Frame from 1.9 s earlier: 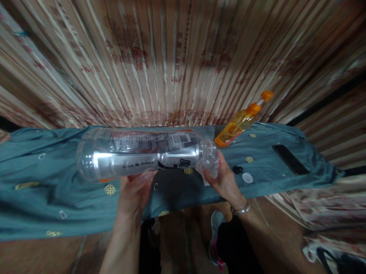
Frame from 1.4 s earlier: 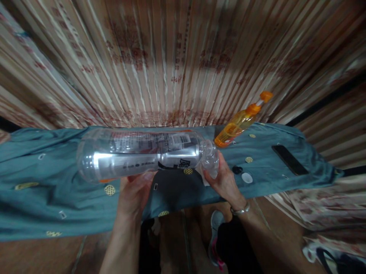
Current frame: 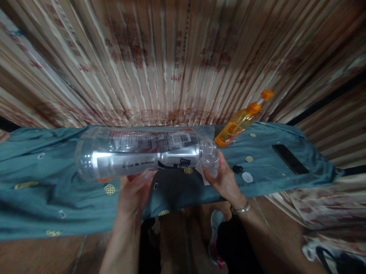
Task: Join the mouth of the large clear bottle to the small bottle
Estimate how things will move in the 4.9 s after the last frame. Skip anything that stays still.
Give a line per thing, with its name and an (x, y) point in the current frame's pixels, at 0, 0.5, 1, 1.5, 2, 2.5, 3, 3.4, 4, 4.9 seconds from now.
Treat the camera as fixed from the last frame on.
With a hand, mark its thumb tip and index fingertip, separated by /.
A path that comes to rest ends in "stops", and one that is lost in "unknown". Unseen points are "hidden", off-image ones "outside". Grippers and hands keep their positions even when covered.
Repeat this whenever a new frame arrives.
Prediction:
left hand: (154, 167)/(140, 141) (155, 167)/(142, 144) (157, 167)/(141, 140) (155, 167)/(142, 143) (155, 167)/(141, 142) (155, 168)/(144, 146) (155, 169)/(145, 150) (158, 167)/(145, 147) (158, 167)/(147, 155) (155, 166)/(144, 159)

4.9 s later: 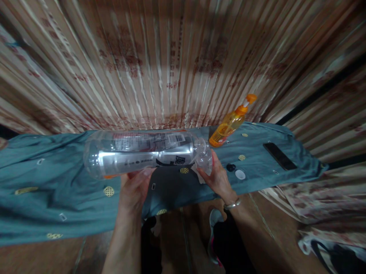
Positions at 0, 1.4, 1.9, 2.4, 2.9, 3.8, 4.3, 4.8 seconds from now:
left hand: (152, 165)/(142, 159) (153, 166)/(142, 157) (154, 166)/(144, 154) (153, 165)/(144, 151) (152, 164)/(144, 153) (155, 164)/(144, 150) (156, 164)/(145, 147) (156, 164)/(145, 146)

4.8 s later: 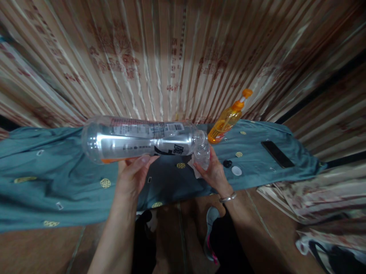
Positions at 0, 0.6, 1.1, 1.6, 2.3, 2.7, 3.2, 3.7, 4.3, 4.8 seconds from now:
left hand: (150, 153)/(141, 136) (151, 153)/(137, 138) (150, 153)/(138, 154) (151, 154)/(138, 153) (152, 154)/(137, 140) (150, 153)/(138, 147) (152, 153)/(139, 148) (153, 153)/(137, 168) stops

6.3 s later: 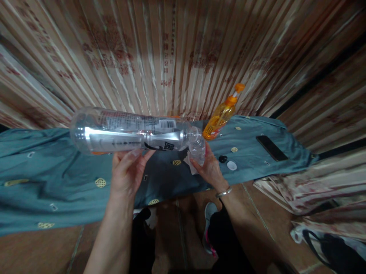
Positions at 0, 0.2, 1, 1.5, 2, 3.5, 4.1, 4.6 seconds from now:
left hand: (145, 149)/(134, 145) (144, 148)/(135, 146) (145, 148)/(135, 147) (145, 148)/(136, 146) (145, 148)/(134, 144) (145, 148)/(136, 144) (145, 148)/(136, 148) (146, 146)/(135, 135)

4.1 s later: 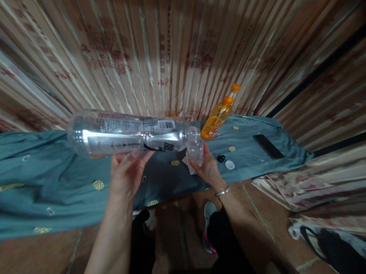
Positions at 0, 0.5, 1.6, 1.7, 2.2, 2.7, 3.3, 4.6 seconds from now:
left hand: (143, 149)/(135, 150) (144, 148)/(133, 136) (143, 149)/(131, 137) (143, 149)/(131, 140) (142, 149)/(131, 139) (141, 150)/(131, 136) (145, 149)/(133, 140) (144, 149)/(132, 140)

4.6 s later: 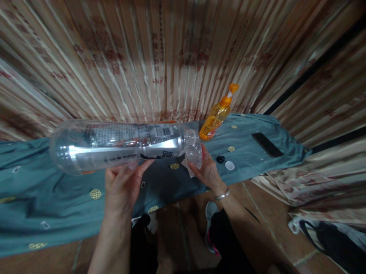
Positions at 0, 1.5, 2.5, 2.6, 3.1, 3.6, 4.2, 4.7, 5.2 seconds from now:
left hand: (140, 159)/(127, 149) (140, 157)/(130, 161) (146, 157)/(130, 144) (146, 157)/(128, 141) (147, 155)/(131, 144) (146, 157)/(131, 150) (149, 156)/(134, 146) (148, 157)/(132, 146) (147, 156)/(132, 142)

